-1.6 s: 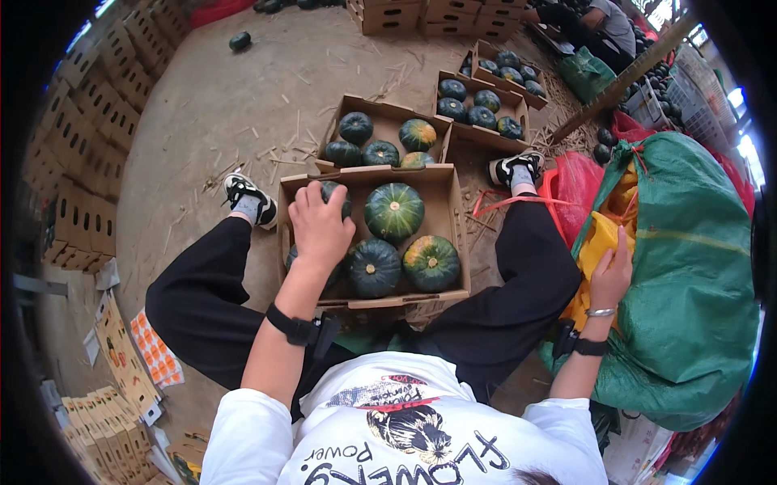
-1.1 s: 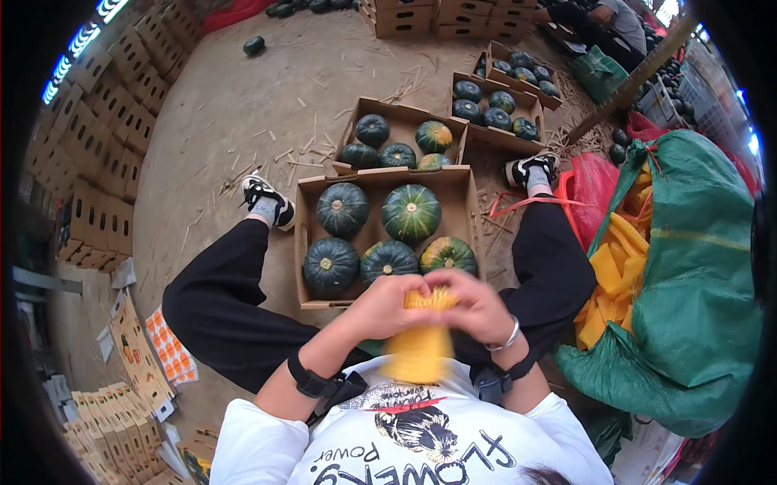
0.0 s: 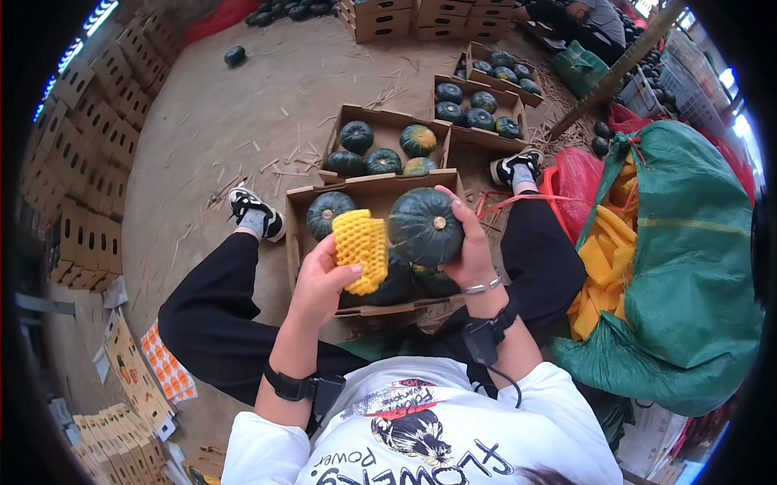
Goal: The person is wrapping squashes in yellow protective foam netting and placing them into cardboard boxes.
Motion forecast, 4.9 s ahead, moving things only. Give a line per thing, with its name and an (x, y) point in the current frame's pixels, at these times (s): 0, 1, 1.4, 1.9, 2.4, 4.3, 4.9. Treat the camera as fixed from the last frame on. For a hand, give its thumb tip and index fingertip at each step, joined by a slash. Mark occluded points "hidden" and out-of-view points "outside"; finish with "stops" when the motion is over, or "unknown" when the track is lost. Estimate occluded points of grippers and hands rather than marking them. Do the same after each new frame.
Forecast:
dark green squash: (425, 227) (424, 271) (409, 259) (404, 243) (410, 176) (390, 244) (390, 244)
dark green squash: (388, 283) (388, 283) (388, 283) (388, 283) (388, 283) (432, 202) (435, 208)
yellow foam net: (361, 250) (397, 226) (416, 215) (415, 203) (464, 189) (385, 279) (385, 279)
left hand: (351, 274)/(361, 231) (395, 287)/(407, 229) (405, 271)/(383, 218) (405, 261)/(368, 220) (401, 191)/(385, 157) (370, 233)/(373, 205) (326, 233)/(319, 202)
right hand: (457, 203)/(436, 186) (432, 229)/(412, 228) (443, 258)/(438, 221) (430, 275)/(434, 226) (478, 162)/(449, 141) (410, 242)/(408, 208) (604, 220)/(613, 216)

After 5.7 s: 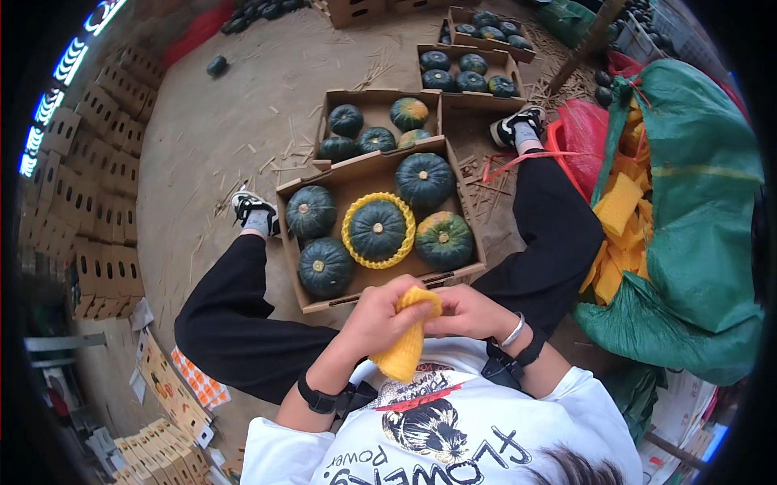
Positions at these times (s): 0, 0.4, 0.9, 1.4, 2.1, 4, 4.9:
green and orange squash: (443, 240) (443, 240) (436, 239) (427, 265) (423, 270) (436, 246) (436, 246)
yellow foam net: (404, 333) (413, 289) (364, 244) (397, 238) (419, 228) (431, 266) (431, 266)
yellow foam net: hidden hidden hidden hidden hidden (456, 335) (368, 222)
left hand: (426, 312)/(425, 291) (399, 297)/(392, 274) (364, 264)/(363, 227) (437, 290)/(400, 226) (425, 289)/(393, 226) (462, 287)/(463, 255) (368, 231)/(366, 213)
right hand: (425, 318)/(416, 301) (441, 292)/(444, 283) (438, 265)/(433, 215) (440, 249)/(438, 223) (461, 260)/(450, 227) (473, 311)/(460, 279) (412, 198)/(409, 169)

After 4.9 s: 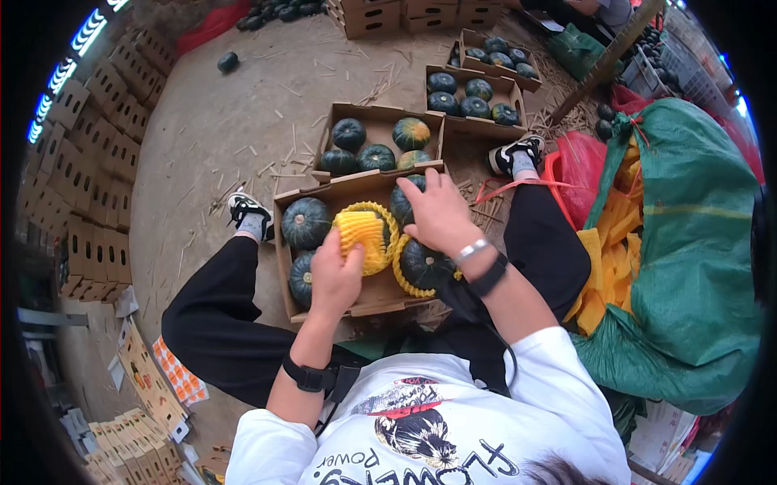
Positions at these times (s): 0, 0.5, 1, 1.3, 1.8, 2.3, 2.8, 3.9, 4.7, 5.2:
dark green squash: (410, 200) (401, 228) (410, 282) (393, 245) (411, 257) (427, 188) (426, 197) (416, 203) stops
yellow foam net: (362, 240) (356, 211) (381, 225) (390, 201) (438, 256) (450, 186) (447, 199) (441, 202) stops
yellow foam net: (475, 239) (475, 239) (475, 239) (475, 239) (475, 239) (475, 239) (475, 239) (487, 249) (446, 309) (294, 267)
left hand: (361, 248)/(360, 230) (399, 254)/(372, 206) (378, 300)/(393, 226) (400, 268)/(371, 207) (420, 286)/(414, 214) (440, 213)/(433, 161) (431, 223)/(434, 178) (426, 318)/(412, 245) (416, 309)/(411, 293) (289, 265)/(288, 250)
right hand: (406, 220)/(406, 190) (440, 200)/(414, 187) (436, 231)/(419, 226) (436, 215)/(433, 199) (443, 216)/(413, 221) (412, 263)/(425, 245) (414, 263)/(425, 247) (488, 249)/(490, 229) (465, 297)/(465, 286) (339, 271)/(348, 254)

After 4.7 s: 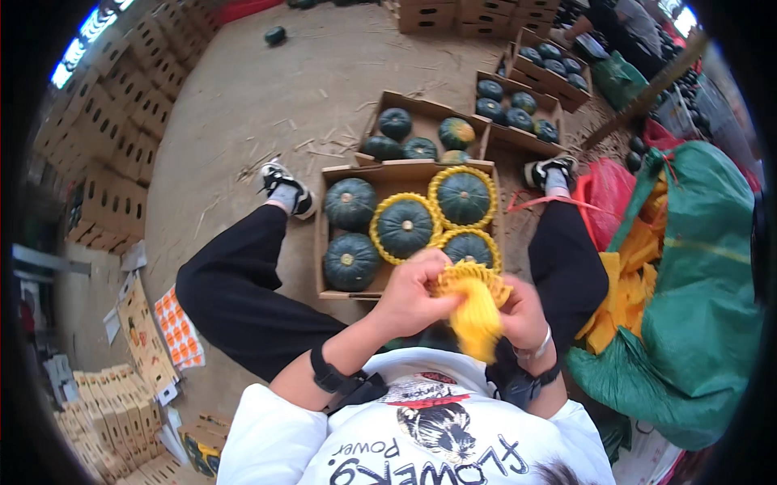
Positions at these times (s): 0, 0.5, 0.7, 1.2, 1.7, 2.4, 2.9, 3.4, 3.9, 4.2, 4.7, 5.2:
dark green squash: (350, 204) (350, 204) (345, 201) (355, 217) (377, 260) (379, 263) (389, 260) (375, 258) (351, 244) (374, 257) (351, 197) (348, 201)
yellow foam net: (474, 306) (329, 241) (299, 234) (328, 224) (340, 234) (347, 242) (362, 237) (337, 227) (352, 205) (380, 220) (368, 199) (359, 182)
left hand: (452, 299)/(450, 282) (331, 237)/(331, 221) (290, 238)/(288, 217) (374, 255)/(337, 210) (393, 285)/(352, 226) (379, 274)/(359, 233) (386, 272)/(369, 233) (346, 267)/(345, 220) (351, 263)/(324, 218) (374, 281)/(342, 220) (365, 218)/(359, 171) (347, 228)/(346, 186)
right hand: (498, 294)/(500, 284) (379, 252)/(389, 236) (339, 224)/(341, 184) (346, 214)/(351, 193) (378, 234)/(383, 224) (380, 250)/(383, 226) (408, 226)/(403, 220) (410, 223)/(392, 214) (399, 224)/(395, 218) (402, 218)/(369, 219) (381, 238)/(384, 216) (459, 252)/(480, 217)

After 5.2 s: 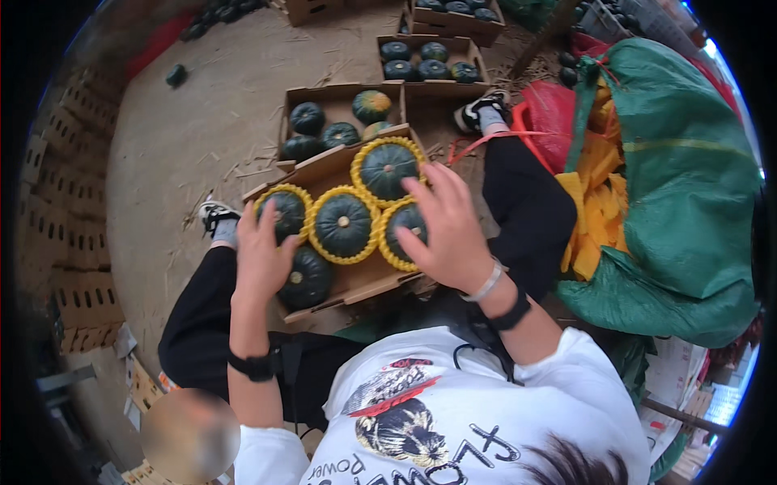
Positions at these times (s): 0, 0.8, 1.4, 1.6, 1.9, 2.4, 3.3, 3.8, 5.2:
dark green squash: (305, 278) (305, 278) (305, 278) (305, 278) (296, 275) (328, 250) (328, 312) (317, 289) (318, 268)
yellow foam net: hidden (517, 210) (336, 326) (305, 320) (235, 305) (228, 316) (272, 272) (290, 256) (334, 272)
left hand: (292, 240)/(277, 199) (385, 291)/(360, 240) (337, 312)/(321, 296) (304, 331)/(293, 293) (236, 311)/(230, 290) (247, 328)/(229, 292) (288, 338)/(291, 262) (308, 309)/(277, 269) (332, 290)/(317, 245)
right hand: (405, 229)/(415, 186) (532, 215)/(543, 185) (374, 294)/(370, 283) (324, 288)/(324, 275) (297, 297)/(287, 264) (350, 192)/(292, 214) (322, 261)/(306, 267) (348, 231)/(322, 234) (337, 246)/(315, 233)

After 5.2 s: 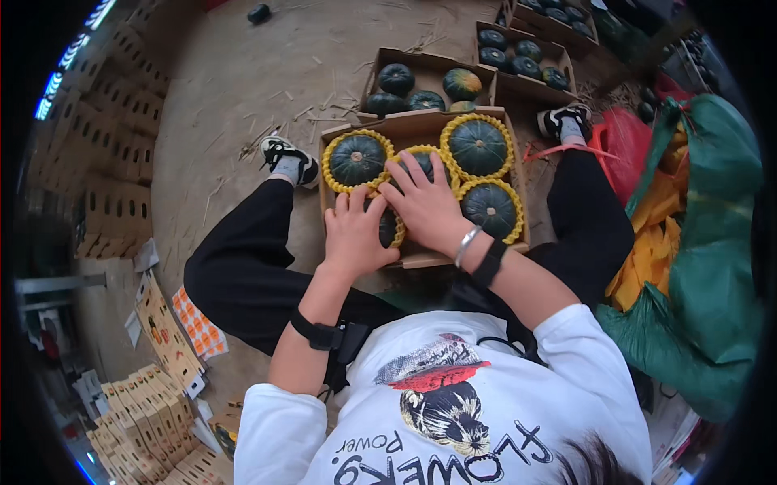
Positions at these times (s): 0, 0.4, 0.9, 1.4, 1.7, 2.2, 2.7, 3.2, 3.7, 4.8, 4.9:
yellow foam net: (398, 230) (392, 239) (404, 228) (379, 242) stops
yellow foam net: hidden hidden hidden (511, 271) (462, 273) (416, 223) (430, 235) stops
yellow foam net: hidden hidden hidden hidden hidden hidden hidden (456, 301) (434, 310) (419, 130) (426, 134)
left hand: (386, 250)/(382, 202) (383, 244)/(376, 200) (375, 248)/(362, 207) (465, 289)/(468, 216) (442, 288)/(450, 265) (408, 234)/(406, 215) (428, 243)/(429, 225) (450, 280)/(462, 236) (438, 275)/(441, 263) (402, 133)/(402, 119) (408, 138)/(409, 130)
right hand: (402, 208)/(384, 189) (391, 206)/(385, 185) (628, 262)/(631, 261) (535, 263)/(539, 244) (468, 255)/(455, 237) (505, 224)/(511, 212) (616, 271)/(618, 263) (472, 281)/(468, 235) (447, 304)/(432, 280) (410, 182)/(431, 167) (416, 179)/(424, 162)

